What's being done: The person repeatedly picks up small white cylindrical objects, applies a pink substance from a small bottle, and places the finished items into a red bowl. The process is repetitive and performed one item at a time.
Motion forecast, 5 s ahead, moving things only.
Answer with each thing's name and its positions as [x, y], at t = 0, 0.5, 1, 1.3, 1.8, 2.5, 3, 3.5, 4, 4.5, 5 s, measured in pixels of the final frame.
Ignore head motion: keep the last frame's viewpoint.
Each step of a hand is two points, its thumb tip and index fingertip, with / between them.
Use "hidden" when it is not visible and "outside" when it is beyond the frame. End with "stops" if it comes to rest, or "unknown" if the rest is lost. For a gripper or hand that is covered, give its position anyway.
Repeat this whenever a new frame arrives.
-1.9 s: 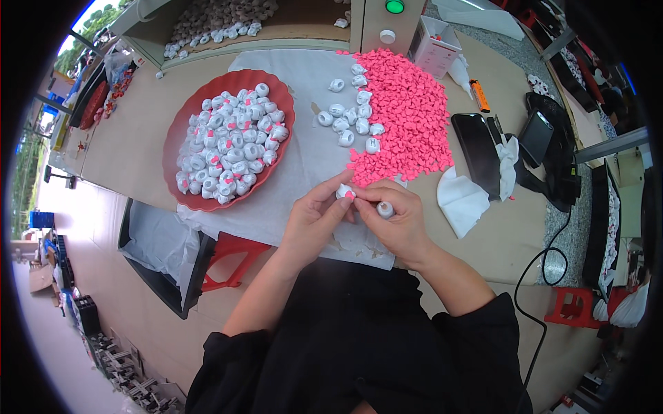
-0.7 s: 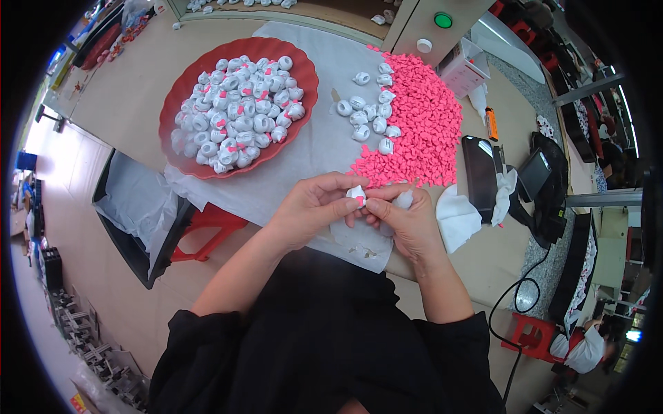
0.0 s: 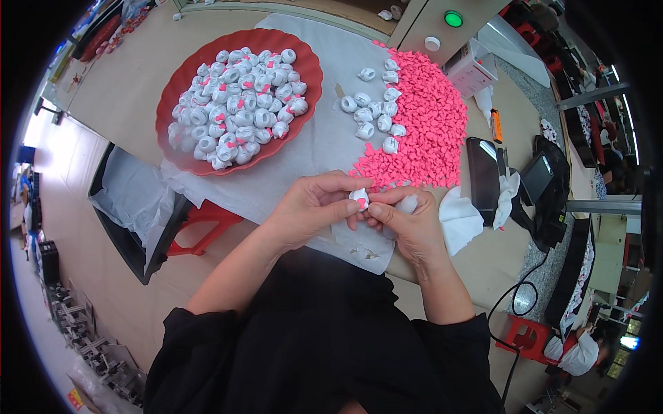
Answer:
small glue bottle: [406, 207] [406, 207] [407, 206] [407, 208] [407, 208] [405, 205] [404, 205] [403, 206] [407, 204] [423, 181] [433, 187]
small white plastic toy piece: [358, 199] [358, 198] [360, 197] [358, 199] [359, 198] [358, 192] [358, 195] [359, 200] [290, 139] hidden hidden
small white plastic toy piece: [365, 130] [365, 130] [365, 130] [365, 130] [365, 130] [365, 130] [365, 130] [365, 130] [365, 130] [362, 126] [354, 177]
left hand: [356, 207]/[370, 185] [356, 207]/[370, 185] [359, 206]/[372, 184] [359, 207]/[372, 185] [360, 207]/[373, 184] [359, 204]/[363, 178] [360, 207]/[359, 184] [359, 209]/[370, 186] [289, 148]/[287, 120] [367, 134]/[362, 115] [353, 186]/[354, 166]
right hand: [374, 205]/[370, 198] [373, 206]/[369, 199] [375, 206]/[371, 196] [373, 208]/[370, 199] [373, 207]/[371, 201] [379, 198]/[371, 189] [377, 200]/[371, 192] [376, 203]/[373, 203] [405, 180]/[392, 179] [437, 174]/[425, 156] [433, 188]/[437, 172]

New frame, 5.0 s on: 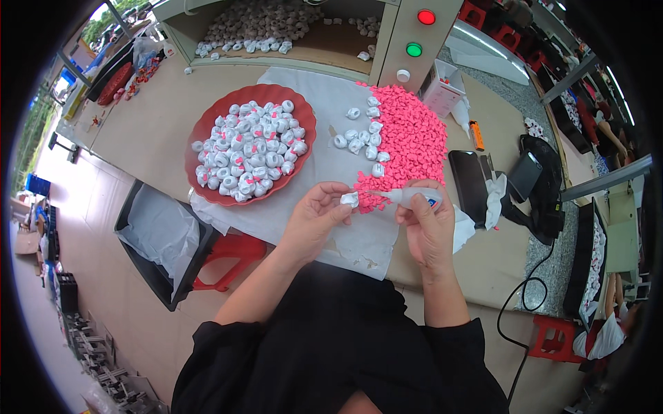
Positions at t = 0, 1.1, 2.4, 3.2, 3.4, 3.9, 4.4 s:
small glue bottle: [412, 198] [398, 215] [396, 218] [397, 217] [398, 217] [399, 217] [404, 217]
right hand: [412, 198]/[415, 185] [390, 223]/[400, 208] [380, 225]/[397, 208] [381, 224]/[398, 208] [384, 223]/[398, 207] [384, 224]/[399, 209] [397, 220]/[409, 206]

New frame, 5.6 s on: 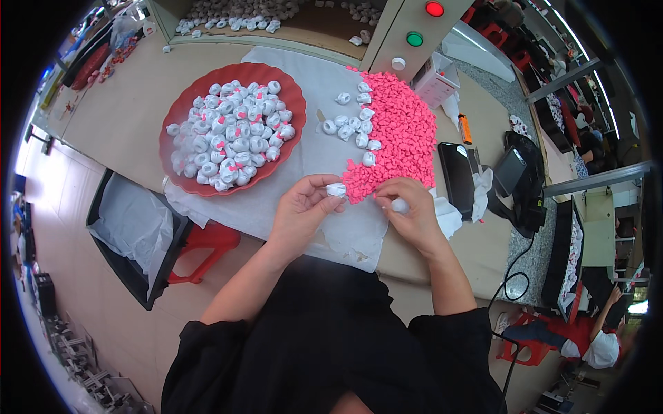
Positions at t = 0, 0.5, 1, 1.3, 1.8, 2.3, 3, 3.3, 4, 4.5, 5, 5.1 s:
small glue bottle: [399, 206] [388, 203] [384, 205] [383, 207] [372, 220] [384, 203] [377, 218] [375, 221] [396, 200] [402, 185] [394, 201] [393, 205]
small white plastic toy piece: [336, 189] [342, 195] [345, 202] [344, 202] [340, 201] [345, 195] [343, 198] [341, 200] hidden hidden hidden hidden
small white plastic toy piece: [369, 158] [369, 158] [369, 158] [369, 158] [369, 158] [369, 158] [369, 158] [369, 158] [369, 158] [365, 152] [336, 191] [337, 192]
left hand: [338, 199]/[338, 181] [342, 203]/[346, 185] [344, 210]/[351, 192] [345, 209]/[351, 192] [343, 206]/[350, 191] [343, 198]/[348, 187] [345, 206]/[351, 185] [346, 208]/[352, 186] [271, 154]/[276, 130] [361, 159]/[372, 144] [340, 202]/[339, 181] [339, 203]/[338, 183]
right hand: [382, 201]/[381, 194] [359, 202]/[358, 194] [356, 205]/[356, 197] [353, 205]/[354, 199] [350, 212]/[353, 204] [357, 199]/[354, 195] [352, 210]/[352, 198] [351, 213]/[353, 201] [389, 189]/[386, 181] [412, 181]/[406, 169] [392, 201]/[397, 190] [387, 207]/[395, 195]

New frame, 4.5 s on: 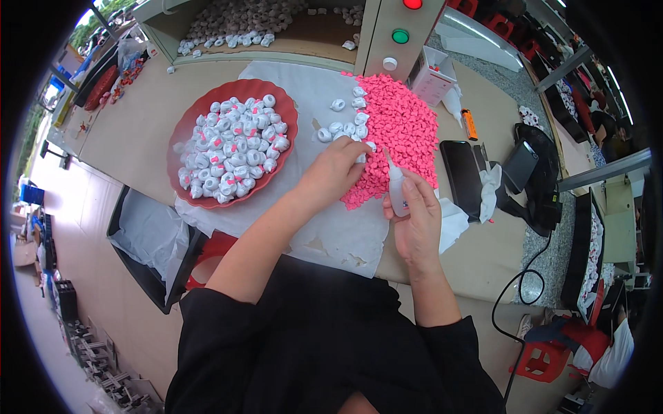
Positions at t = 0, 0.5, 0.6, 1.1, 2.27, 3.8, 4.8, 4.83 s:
small glue bottle: [398, 188] [389, 205] [387, 209] [382, 211] stops
small white plastic toy piece: [362, 157] [333, 198] stops
left hand: [359, 165]/[369, 149] [336, 208]/[335, 188] [336, 210]/[335, 189] stops
right hand: [407, 183]/[403, 172] [386, 206]/[391, 194] [381, 212]/[389, 199] [373, 217]/[387, 201] [364, 221]/[382, 205] [369, 220]/[385, 204] stops

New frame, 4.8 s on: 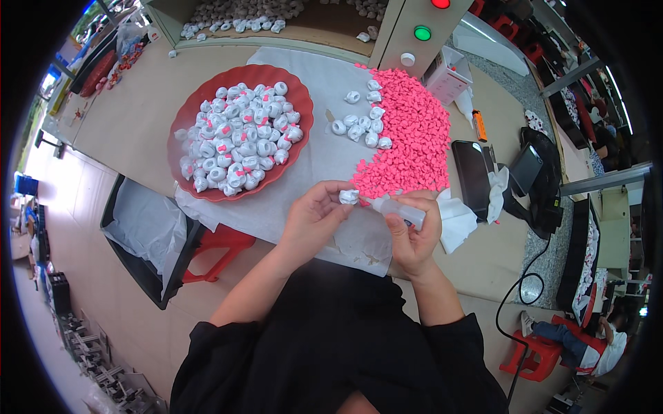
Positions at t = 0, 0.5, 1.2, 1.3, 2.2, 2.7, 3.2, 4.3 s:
small glue bottle: [399, 210] [421, 189] [393, 201] [393, 202] [410, 201] [391, 204] [399, 200] [395, 204]
left hand: [352, 208]/[354, 187] [350, 206]/[351, 185] [347, 197]/[344, 177] [347, 197]/[343, 179] [350, 203]/[349, 184] [349, 202]/[349, 183] [353, 205]/[357, 187] [355, 210]/[364, 195]
right hand: [385, 214]/[402, 200] [413, 195]/[425, 171] [390, 203]/[384, 193] [387, 203]/[384, 196] [393, 200]/[393, 193] [381, 205]/[385, 199] [367, 205]/[372, 199] [364, 207]/[366, 197]

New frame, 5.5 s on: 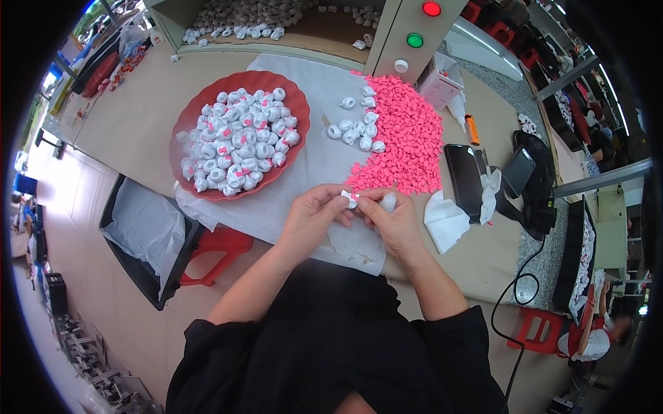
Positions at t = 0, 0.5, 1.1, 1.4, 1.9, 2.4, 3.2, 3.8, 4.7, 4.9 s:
small glue bottle: [388, 203] [384, 206] [375, 219] [373, 221] [388, 206] [387, 206] stops
right hand: [360, 201]/[358, 198] [359, 202]/[355, 197] [356, 213]/[358, 203] [355, 214]/[358, 203] [362, 203]/[358, 200] [363, 205]/[360, 207] unknown

